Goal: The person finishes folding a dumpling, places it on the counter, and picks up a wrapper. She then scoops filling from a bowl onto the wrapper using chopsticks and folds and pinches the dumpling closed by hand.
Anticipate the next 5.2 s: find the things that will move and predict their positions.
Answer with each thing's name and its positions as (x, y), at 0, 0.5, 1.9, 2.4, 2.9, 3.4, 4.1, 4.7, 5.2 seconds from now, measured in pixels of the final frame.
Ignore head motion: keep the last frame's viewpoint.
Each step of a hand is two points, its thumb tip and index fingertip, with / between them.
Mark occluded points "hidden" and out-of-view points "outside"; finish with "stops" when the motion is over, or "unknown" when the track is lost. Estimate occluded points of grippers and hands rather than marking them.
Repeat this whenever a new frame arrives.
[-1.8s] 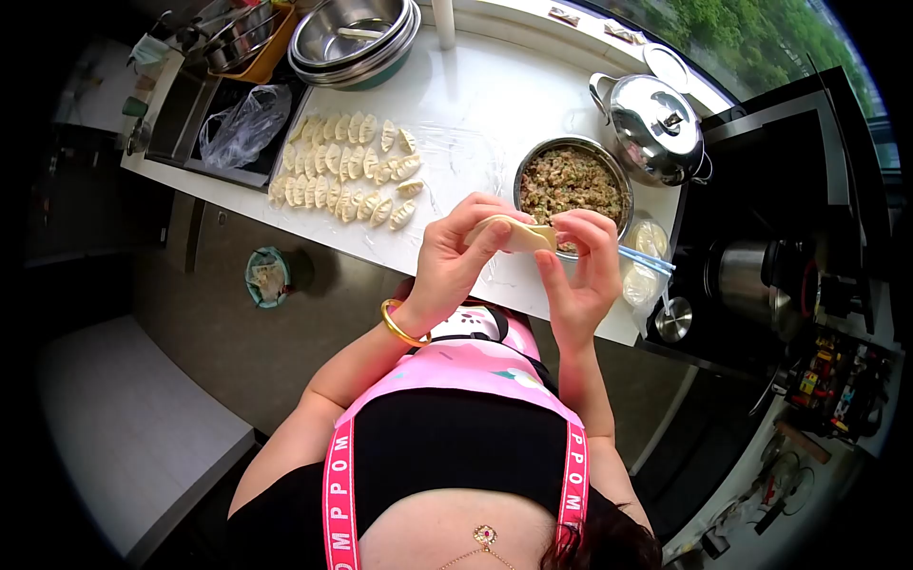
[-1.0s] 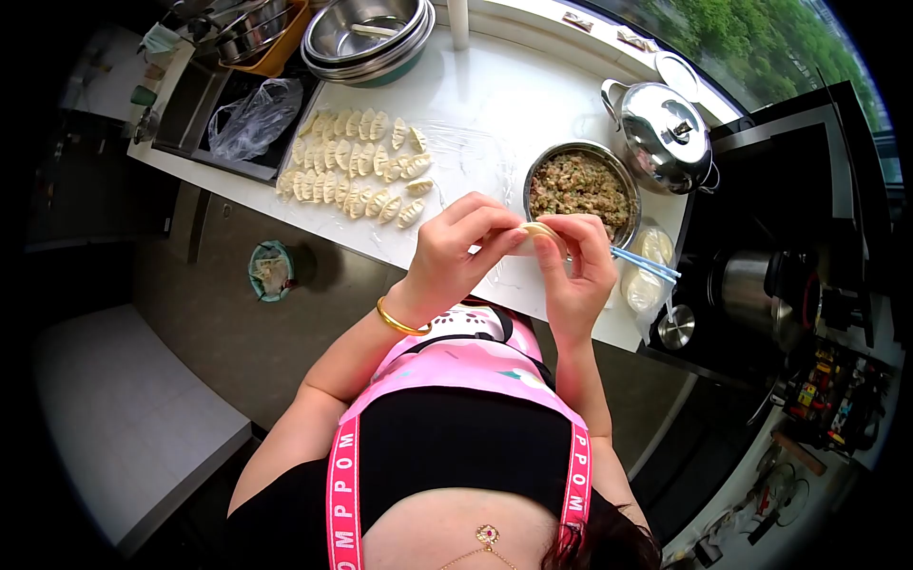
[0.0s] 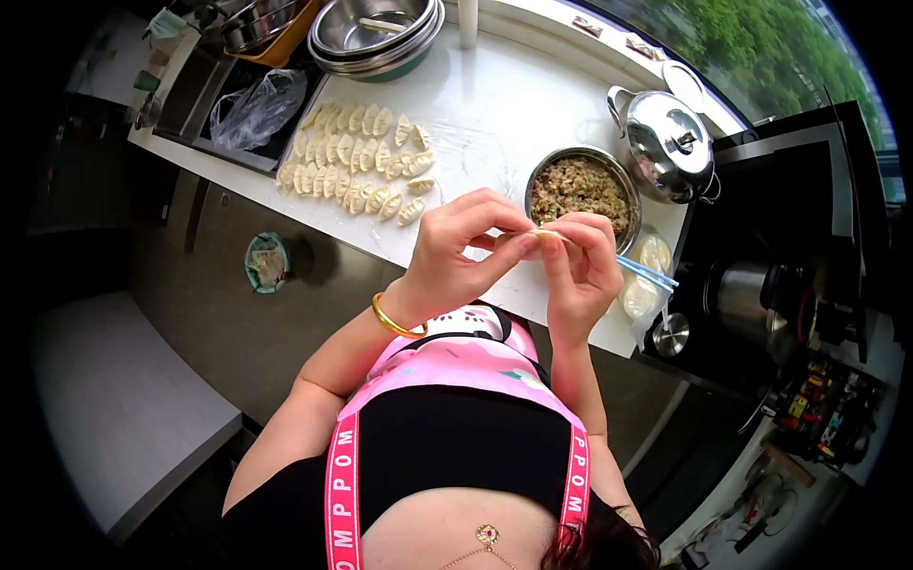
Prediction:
left hand: (531, 240)/(527, 229) (525, 232)/(527, 223) (522, 231)/(518, 221) (526, 231)/(519, 221) (519, 235)/(522, 216) (509, 229)/(510, 224) (503, 236)/(505, 227) (497, 233)/(498, 231) (510, 235)/(505, 226)
right hand: (541, 238)/(550, 228) (555, 230)/(560, 228) (541, 233)/(548, 228) (535, 234)/(545, 230) (566, 227)/(566, 224) (559, 224)/(560, 223) (575, 219)/(571, 220) (560, 223)/(557, 221) (549, 229)/(548, 225)

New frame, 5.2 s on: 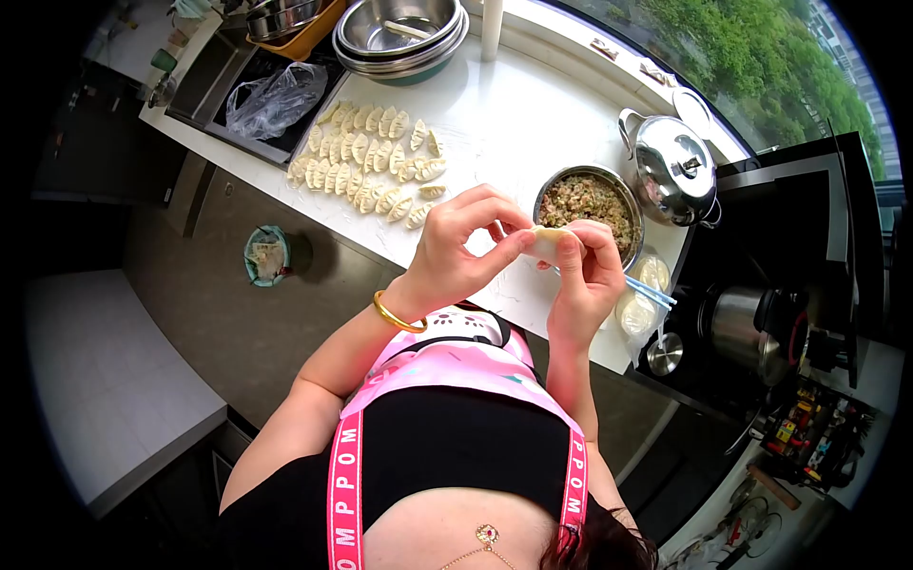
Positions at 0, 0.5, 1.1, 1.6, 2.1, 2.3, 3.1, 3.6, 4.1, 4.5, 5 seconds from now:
pleated dumpling: (549, 241) (547, 243) (536, 242) (538, 245) (539, 246) (536, 248) (548, 269) (584, 295) (614, 314) (624, 320) (631, 325)
left hand: (528, 241)/(524, 232) (526, 237)/(521, 230) (537, 242)/(535, 231) (540, 240)/(538, 233) (537, 236)/(530, 233) (535, 239)/(530, 236) (549, 265)/(542, 259) (582, 290)/(576, 284) (611, 308)/(606, 302) (621, 317)/(614, 310) (627, 322)/(620, 317)
right hand: (565, 237)/(564, 234) (563, 240)/(563, 237) (547, 241)/(556, 233) (552, 244)/(561, 244) (558, 253)/(572, 244) (557, 253)/(568, 249) (560, 272)/(573, 261) (599, 308)/(612, 302) (632, 326)/(639, 320) (634, 321)/(640, 323) (642, 324)/(642, 323)

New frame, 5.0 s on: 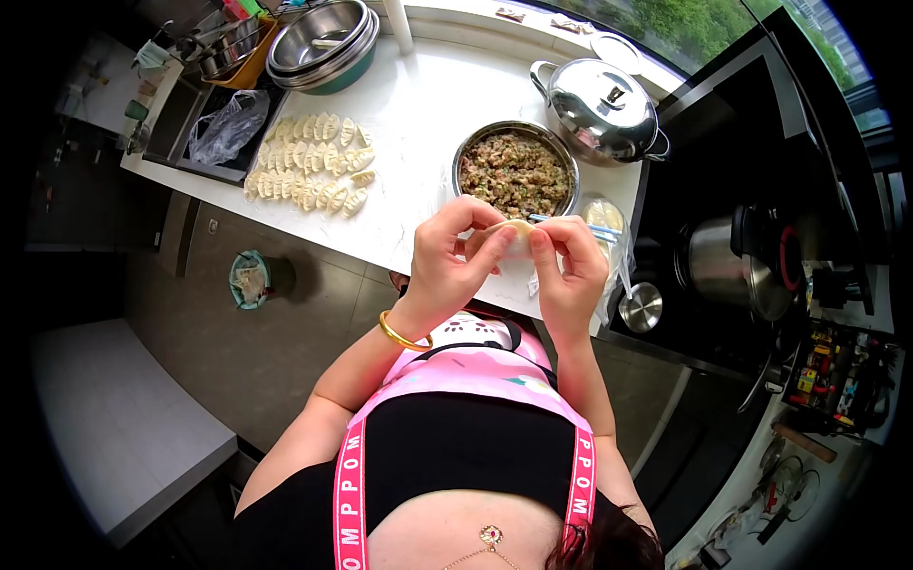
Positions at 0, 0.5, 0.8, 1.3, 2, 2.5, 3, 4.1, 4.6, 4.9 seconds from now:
pleated dumpling: (518, 235) (509, 231) (495, 225) (499, 229) (499, 237) (496, 231) (493, 232) (488, 229) (480, 235) (475, 238)
left hand: (509, 231)/(502, 228) (501, 232)/(499, 225) (486, 220)/(482, 215) (486, 233)/(493, 224) (488, 236)/(491, 229) (482, 227)/(481, 221) (478, 231)/(474, 218) (471, 231)/(475, 224) (467, 238)/(465, 224) (462, 237)/(461, 230)
right hand: (531, 231)/(534, 233) (514, 232)/(522, 224) (502, 234)/(516, 226) (495, 238)/(508, 230) (512, 221)/(516, 222) (499, 236)/(512, 224) (487, 232)/(494, 219) (483, 230)/(497, 219) (492, 230)/(497, 229) (482, 240)/(489, 236)

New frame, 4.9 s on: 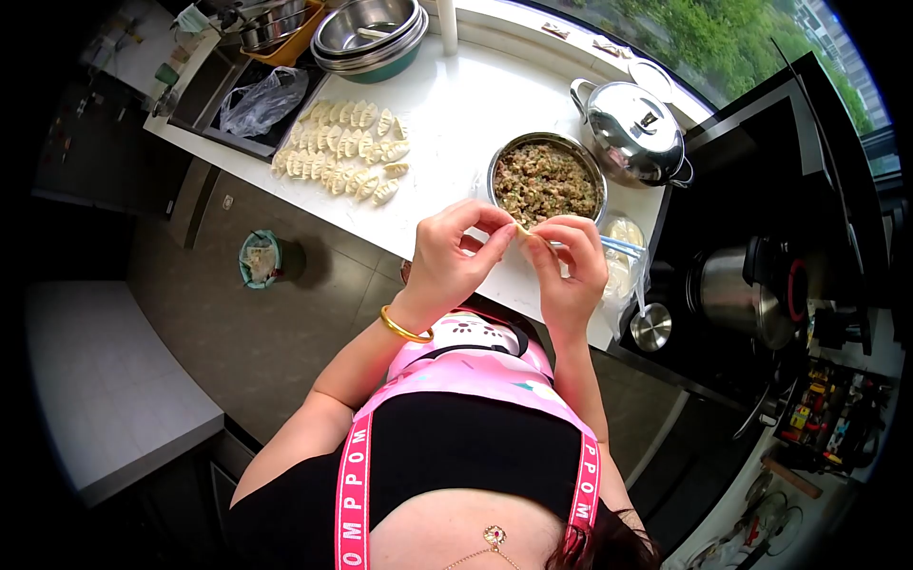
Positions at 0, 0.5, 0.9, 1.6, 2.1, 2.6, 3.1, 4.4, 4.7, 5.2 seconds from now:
left hand: (509, 231)/(508, 225) (513, 239)/(516, 222) (517, 247)/(513, 215) (520, 228)/(523, 211) (513, 228)/(514, 221) (510, 229)/(517, 216) (511, 233)/(503, 216) (512, 236)/(512, 229) (511, 234)/(510, 223) (507, 227)/(512, 211)
right hand: (528, 236)/(536, 233) (526, 237)/(534, 222) (525, 230)/(531, 226) (543, 231)/(550, 218) (535, 233)/(543, 225) (523, 235)/(535, 228) (520, 233)/(526, 225) (524, 235)/(535, 229) (522, 229)/(529, 223) (534, 232)/(545, 219)

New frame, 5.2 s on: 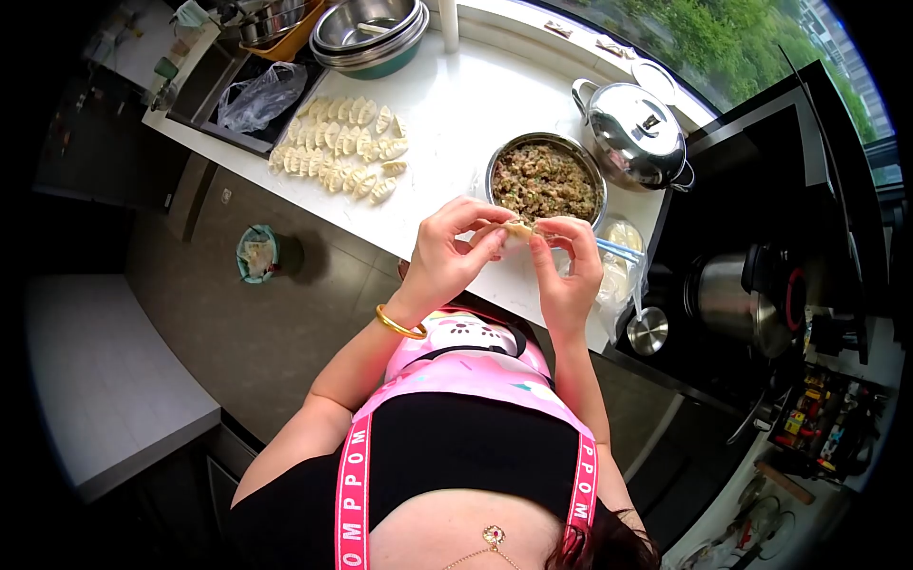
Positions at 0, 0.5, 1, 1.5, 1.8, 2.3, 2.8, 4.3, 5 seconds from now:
pleated dumpling: (519, 231) (517, 238) (507, 235) (483, 234) (435, 228) (397, 217) (402, 198) stops
round dumpling wrapper: hidden hidden hidden hidden hidden hidden hidden (612, 284) (570, 248)
left hand: (504, 234)/(509, 217) (507, 238)/(508, 232) (495, 232)/(496, 226) (484, 233)/(477, 213) (445, 233)/(446, 213) (402, 220)/(399, 214) (401, 209)/(405, 193) (456, 231)/(457, 212) (522, 195)/(581, 220)
right hand: (531, 238)/(543, 226) (522, 241)/(531, 234) (514, 239)/(522, 236) (495, 229)/(503, 225) (456, 215)/(460, 211) (428, 198)/(429, 187) (501, 231)/(502, 228) (629, 288)/(632, 292) (575, 280)/(584, 275)

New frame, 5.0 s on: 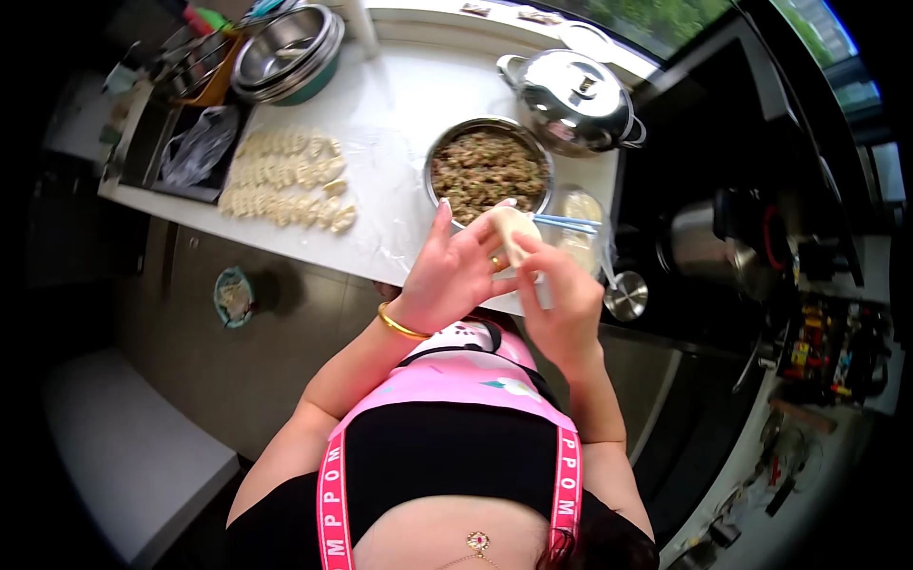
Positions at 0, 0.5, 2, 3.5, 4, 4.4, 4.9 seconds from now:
round dumpling wrapper: (516, 235) (417, 242) (359, 228) (357, 231) (372, 228) (413, 208) (405, 212)
pair of blue chopsticks: (556, 221) (556, 221) (542, 220) (538, 218) (544, 235) (571, 232) (567, 235)
left hand: (444, 196)/(518, 206) (337, 203)/(408, 197) (308, 179)/(369, 185) (303, 186)/(365, 189) (318, 179)/(379, 184) (353, 156)/(420, 169) (348, 161)/(412, 174)
right hand: (519, 273)/(527, 267) (559, 241)/(557, 238) (548, 196)/(540, 213) (538, 201)/(533, 211) (569, 227)/(553, 232) (597, 223)/(579, 226) (592, 228)/(575, 232)

